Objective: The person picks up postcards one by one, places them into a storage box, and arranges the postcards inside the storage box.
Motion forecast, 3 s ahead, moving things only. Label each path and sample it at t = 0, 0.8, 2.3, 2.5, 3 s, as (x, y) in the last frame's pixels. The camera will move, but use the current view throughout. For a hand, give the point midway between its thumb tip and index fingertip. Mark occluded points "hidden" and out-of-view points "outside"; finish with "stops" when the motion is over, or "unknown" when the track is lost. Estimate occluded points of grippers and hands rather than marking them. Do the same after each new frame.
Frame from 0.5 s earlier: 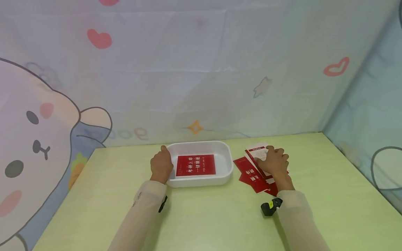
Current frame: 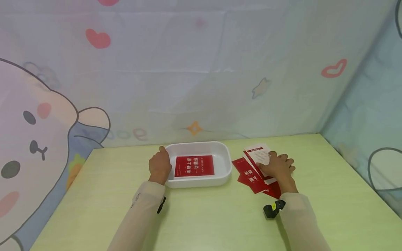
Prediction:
white postcard with a red stripe and small print: (263, 160) (262, 158) (257, 157) (257, 156) (254, 150)
right hand: (266, 157) (267, 157) (268, 152) (269, 150) (269, 145)

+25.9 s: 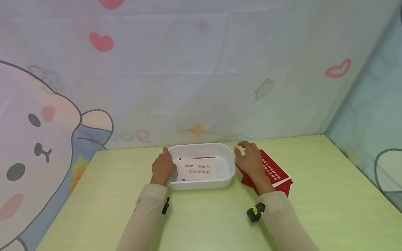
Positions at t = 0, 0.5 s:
right hand: (240, 144) (256, 150)

